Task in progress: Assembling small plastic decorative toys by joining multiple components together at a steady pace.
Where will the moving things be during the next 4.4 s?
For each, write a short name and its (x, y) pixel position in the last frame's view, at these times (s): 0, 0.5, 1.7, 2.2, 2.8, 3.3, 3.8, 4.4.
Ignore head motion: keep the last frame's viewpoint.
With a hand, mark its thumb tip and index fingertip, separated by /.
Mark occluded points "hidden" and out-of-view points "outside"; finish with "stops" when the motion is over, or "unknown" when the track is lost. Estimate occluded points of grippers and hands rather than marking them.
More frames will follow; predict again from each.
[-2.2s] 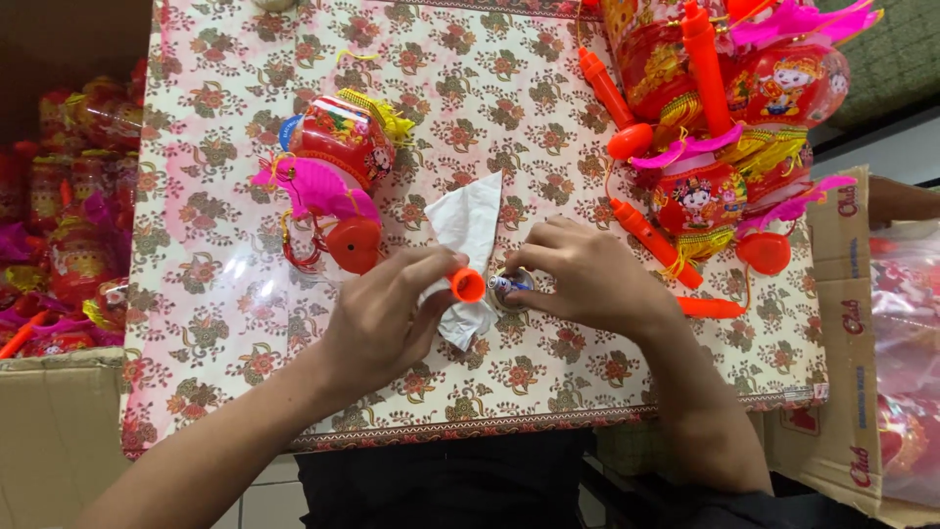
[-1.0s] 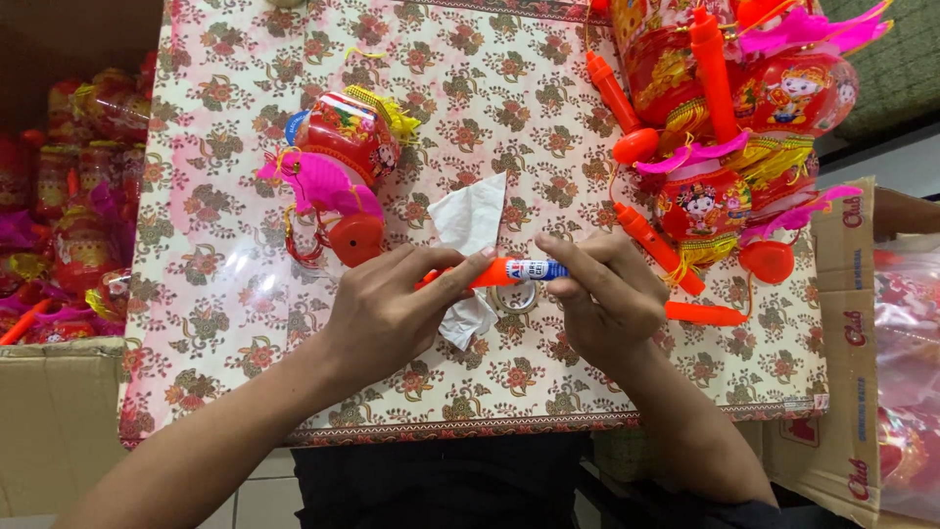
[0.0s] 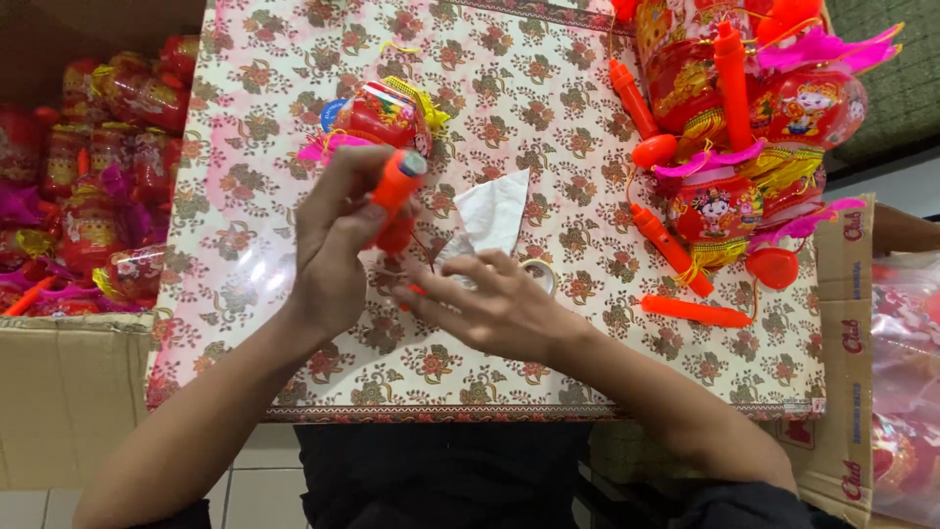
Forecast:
orange handle tube: (394, 185) (404, 252) (422, 258) (403, 238) (427, 234) (427, 239) (439, 239) (451, 244)
small orange handle cap: (410, 295) (470, 252) (469, 255) (484, 249) (501, 243) (504, 245) (513, 240) (517, 245)
blue and white battery: (413, 163) (440, 250) hidden hidden hidden hidden hidden hidden
left hand: (383, 210)/(404, 171) (435, 272)/(404, 256) (436, 287)/(454, 242) (406, 250)/(411, 235) (430, 251)/(430, 234) (424, 253)/(428, 212) (438, 254)/(441, 211) (456, 260)/(437, 229)
right hand: (438, 299)/(406, 292) (462, 269)/(482, 240) (471, 265)/(472, 260) (478, 256)/(498, 241) (495, 259)/(503, 238) (500, 253)/(507, 240) (510, 249)/(510, 227) (514, 258)/(521, 230)

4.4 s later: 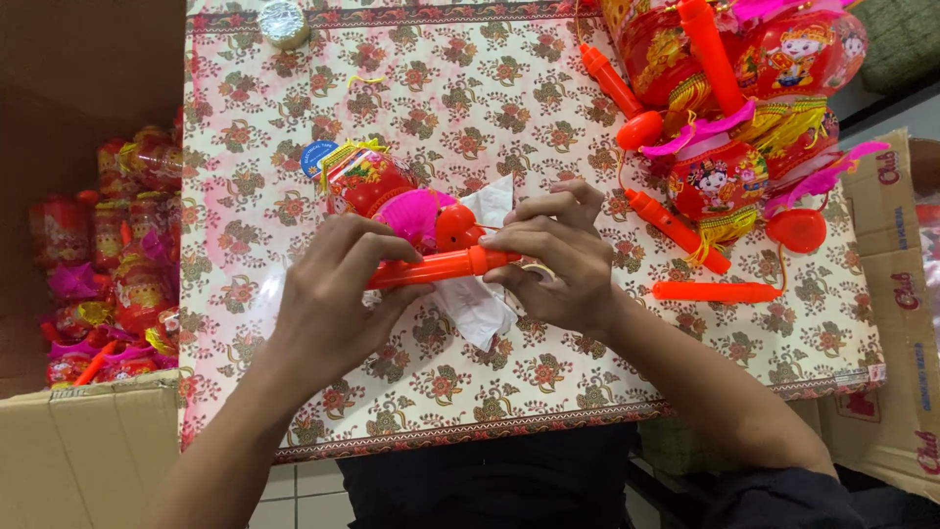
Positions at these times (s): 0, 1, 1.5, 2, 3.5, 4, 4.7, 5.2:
red toy lantern with pink roof: (374, 191) (374, 191) (374, 191) (374, 191) (498, 220) (519, 215) (515, 212) (528, 158)
orange handle tube: (423, 269) (437, 282) (458, 278) (463, 264) (340, 140) (379, 143) (389, 158) (362, 156)
small orange handle cap: (486, 260) (473, 275) (491, 263) (493, 240) (343, 61) (390, 90) (398, 102) (398, 135)
left hand: (433, 283)/(405, 256) (446, 299)/(453, 264) (459, 296)/(449, 265) (453, 296)/(465, 244) (329, 140)/(384, 141) (360, 162)/(409, 175) (376, 155)/(425, 163) (377, 177)/(368, 154)
right hand: (484, 274)/(489, 243) (482, 285)/(474, 261) (483, 284)/(489, 250) (538, 230)/(494, 201) (559, 252)/(498, 190) (581, 238)/(514, 180) (566, 245)/(522, 167) (515, 211)/(541, 111)

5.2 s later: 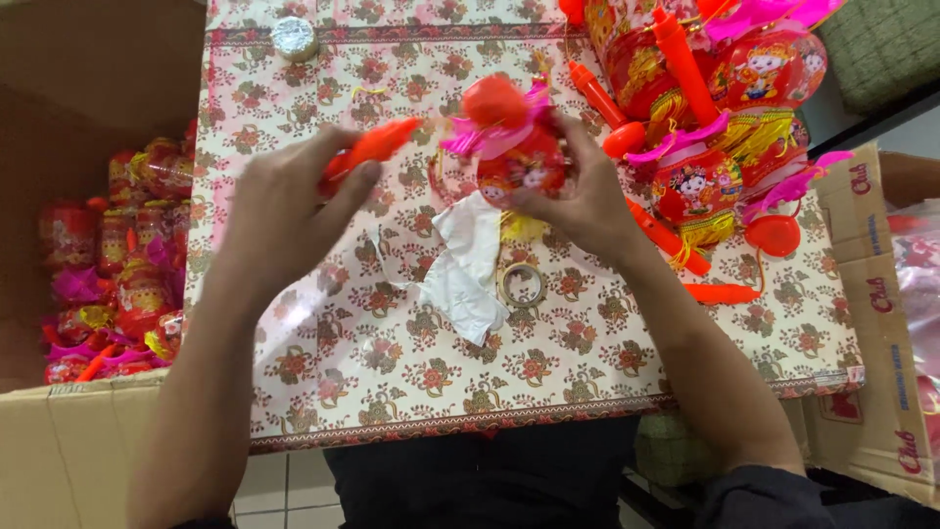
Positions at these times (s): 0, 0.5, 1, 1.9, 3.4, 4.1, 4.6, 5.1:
orange handle tube: (363, 153) (374, 175) (447, 235) (451, 259) (431, 256) (428, 258) (446, 265) (445, 254)
small orange handle cap: (397, 134) (407, 162) (470, 232) (464, 258) (474, 246) (476, 252) (470, 254) (483, 242)
left hand: (376, 171)/(368, 152) (375, 198)/(376, 164) (436, 244)/(452, 218) (443, 271)/(444, 256) (442, 275)/(434, 242) (455, 284)/(432, 237) (444, 264)/(455, 230) (440, 244)/(426, 264)
right hand: (503, 206)/(529, 115) (485, 198)/(530, 102) (456, 247)/(467, 218) (450, 274)/(479, 249) (463, 265)/(473, 222) (473, 266)/(488, 235) (465, 268)/(476, 238) (480, 253)/(487, 227)

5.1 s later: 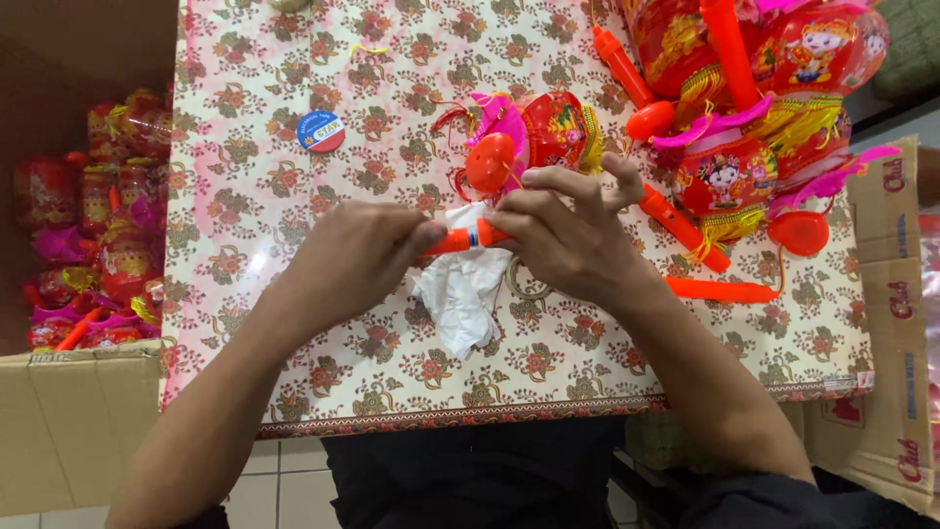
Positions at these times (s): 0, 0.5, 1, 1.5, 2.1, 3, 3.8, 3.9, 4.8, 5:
orange handle tube: (448, 241) (416, 230) (441, 252) (442, 231) (412, 176) (471, 230) (450, 214) (434, 234) (394, 211) (383, 207)
small orange handle cap: (491, 232) (487, 230) (484, 227) (481, 224) (481, 224) (481, 224) (481, 224) (481, 224) (472, 224) (434, 204)
blue and white battery: (473, 235) (444, 208) (481, 251) (543, 253) (520, 280) stops
blue and white battery: hidden hidden hidden hidden hidden (553, 271) (530, 285) stops
left hand: (443, 231)/(427, 250) (422, 210)/(450, 237) (477, 255)/(479, 253) (463, 232)/(481, 224) (449, 216)/(471, 204) (477, 212)/(485, 190) (458, 226)/(457, 200) (468, 238)/(459, 207) (415, 226)/(412, 193) (401, 225)/(395, 192)
right hand: (487, 244)/(495, 215) (463, 247)/(464, 217) (479, 252)/(474, 240) (553, 241)/(543, 232) (508, 220)/(472, 205) (574, 265)/(563, 247) (527, 249)/(529, 246) (509, 232)/(503, 221) (479, 224)/(452, 188) (450, 209)/(443, 179)

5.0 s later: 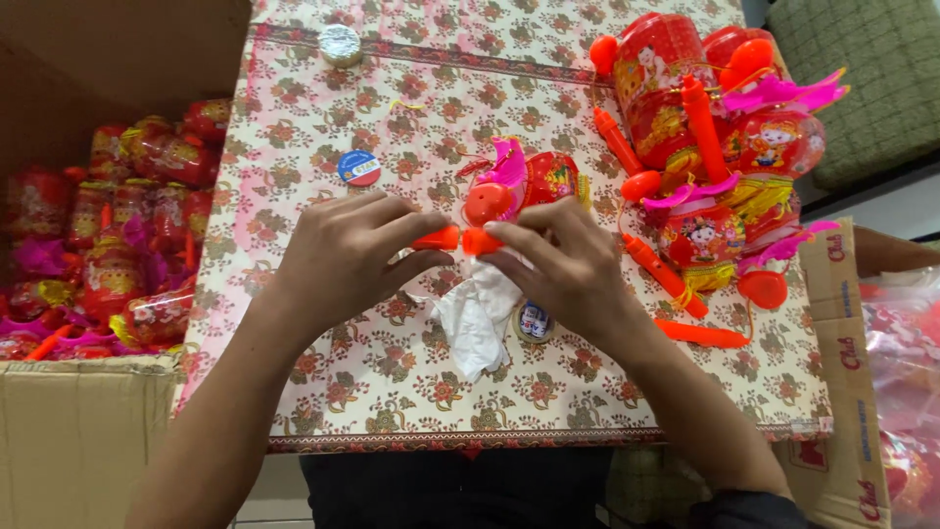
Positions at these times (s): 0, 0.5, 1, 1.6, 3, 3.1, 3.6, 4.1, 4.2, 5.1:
red toy lantern with pink roof: (543, 182) (543, 182) (543, 182) (543, 182) (543, 182) (543, 182) (536, 197) (497, 176) (444, 173) (469, 198)
orange handle tube: (435, 240) (453, 252) (463, 264) (445, 242) (461, 239) (465, 260) (460, 228) (422, 208) (365, 190) (419, 225)
small orange handle cap: (477, 241) (473, 250) (490, 264) (501, 251) (497, 236) (494, 254) (493, 221) (408, 175) (333, 152) (395, 179)
white tissue: (476, 316) (476, 316) (476, 316) (476, 316) (476, 316) (476, 316) (476, 316) (476, 316) (476, 316) (507, 237)
left hand: (448, 256)/(447, 228) (457, 261)/(457, 247) (472, 274)/(473, 253) (451, 231)/(442, 243) (461, 256)/(459, 233) (461, 268)/(461, 248) (450, 247)/(449, 227) (480, 237)/(457, 199) (435, 201)/(419, 170) (488, 254)/(463, 205)
right hand: (489, 246)/(489, 221) (482, 252)/(482, 241) (489, 278)/(494, 256) (511, 257)/(516, 257) (503, 255)/(508, 227) (500, 260)/(505, 234) (547, 240)/(540, 179) (482, 239)/(529, 142) (487, 267)/(493, 173) (500, 257)/(505, 236)

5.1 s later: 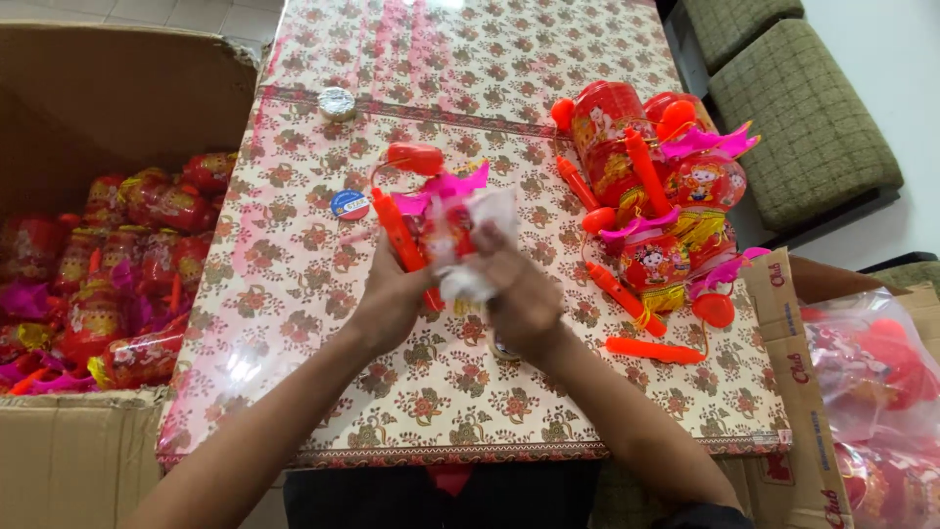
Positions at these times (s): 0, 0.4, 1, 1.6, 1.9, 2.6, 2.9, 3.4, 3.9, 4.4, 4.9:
red toy lantern with pink roof: (448, 228) (445, 227) (435, 218) (435, 220) (451, 239) (435, 246) (406, 218) (447, 253) (445, 246) (429, 228) (451, 249)
orange handle tube: (404, 245) (400, 251) (388, 238) (381, 230) (390, 252) (388, 260) (358, 244) (401, 269) (379, 241) (364, 239) (387, 259)
small orange handle cap: (383, 206) (378, 215) (366, 205) (368, 203) (368, 215) (375, 220) (343, 211) (385, 228) (363, 220) (353, 224) (373, 248)
white tissue: (479, 253) (466, 260) (451, 269) (446, 275) (470, 248) (438, 252) (411, 265) (450, 251) (498, 224) (436, 276) (499, 239)
left hand: (463, 269)/(442, 230) (465, 271)/(427, 222) (434, 250)/(434, 224) (408, 235)/(424, 219) (422, 248)/(429, 214) (407, 243)/(421, 213) (394, 225)/(423, 214) (456, 262)/(448, 250) (415, 237)/(439, 230) (428, 253)/(438, 239) (413, 247)/(436, 223)
right hand: (474, 270)/(478, 253) (484, 275)/(482, 231) (474, 281)/(463, 260) (462, 308)/(465, 253) (473, 295)/(492, 227) (446, 320)/(460, 231) (434, 329)/(434, 257) (454, 307)/(466, 232) (469, 294)/(467, 249) (442, 326)/(439, 270) (467, 290)/(475, 248)

